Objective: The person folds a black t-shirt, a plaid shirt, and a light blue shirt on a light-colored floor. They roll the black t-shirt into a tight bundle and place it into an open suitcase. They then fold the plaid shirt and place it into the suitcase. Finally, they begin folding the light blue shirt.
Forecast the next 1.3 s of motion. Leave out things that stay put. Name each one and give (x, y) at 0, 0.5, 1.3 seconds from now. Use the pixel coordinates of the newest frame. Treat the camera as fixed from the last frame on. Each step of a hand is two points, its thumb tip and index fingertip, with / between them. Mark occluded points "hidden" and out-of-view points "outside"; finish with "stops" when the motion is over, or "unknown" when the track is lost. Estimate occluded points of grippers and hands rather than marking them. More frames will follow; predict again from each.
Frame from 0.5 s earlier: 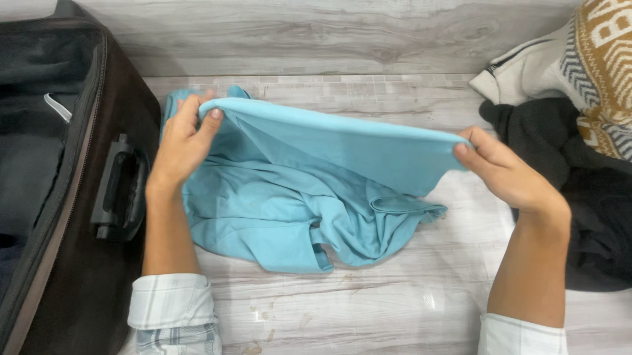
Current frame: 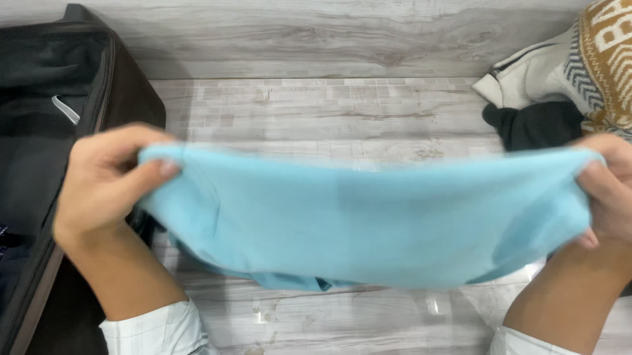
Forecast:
light blue shirt: (360, 217) (311, 183) (293, 172)
left hand: (173, 163)/(180, 150) (261, 145)/(247, 134) (266, 132)/(254, 116)
right hand: (589, 173)/(572, 168) (431, 145)/(438, 144) (435, 134)/(442, 123)

